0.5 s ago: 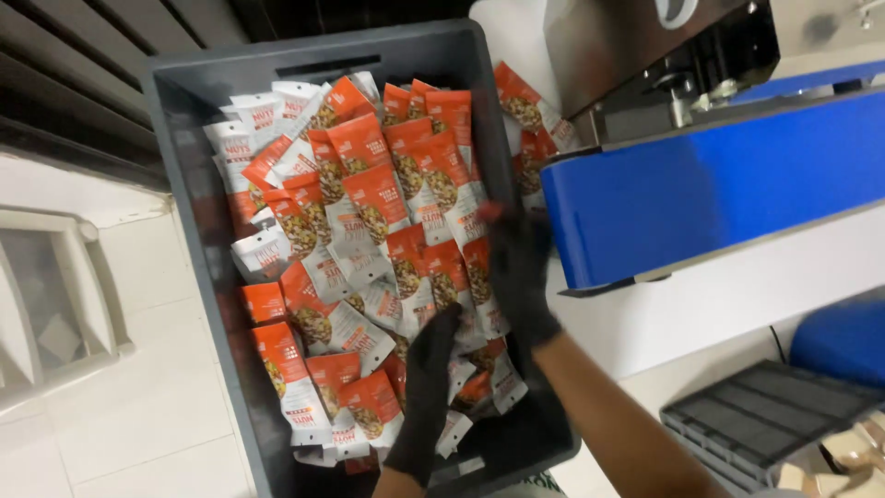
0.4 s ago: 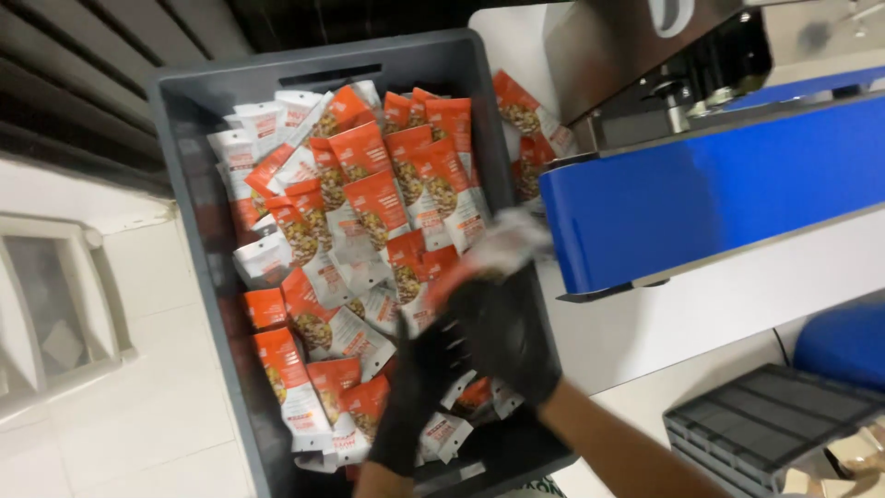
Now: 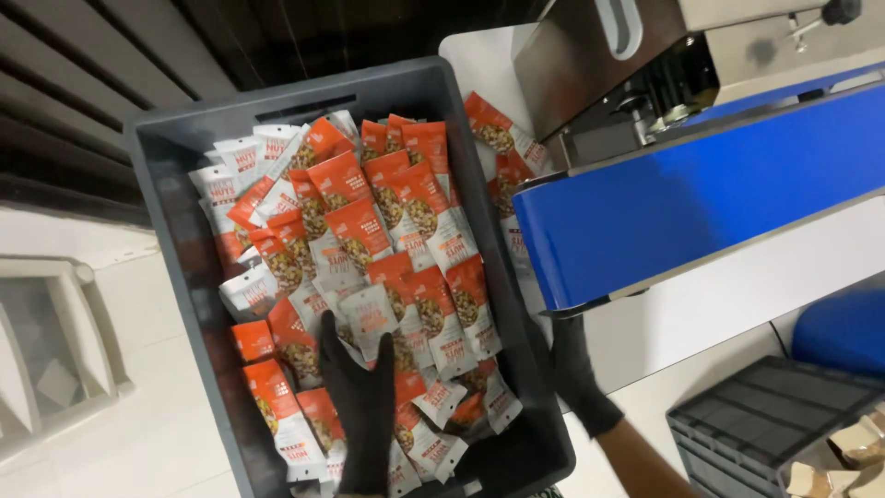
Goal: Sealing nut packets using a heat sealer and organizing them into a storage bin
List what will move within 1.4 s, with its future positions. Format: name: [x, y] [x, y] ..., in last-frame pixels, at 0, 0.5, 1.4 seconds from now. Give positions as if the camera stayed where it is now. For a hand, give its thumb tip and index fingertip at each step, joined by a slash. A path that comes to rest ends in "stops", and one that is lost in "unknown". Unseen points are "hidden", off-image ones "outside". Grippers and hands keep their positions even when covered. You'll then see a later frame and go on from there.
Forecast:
orange and white nut packet: [372, 332] [428, 149] [442, 217]
orange and white nut packet: [505, 136] [505, 136] [531, 119]
left hand: [386, 339]/[343, 317] [479, 181]/[470, 141] [497, 85]/[490, 89]
right hand: [511, 350]/[551, 298] [521, 327]/[538, 297] [528, 315]/[528, 290]

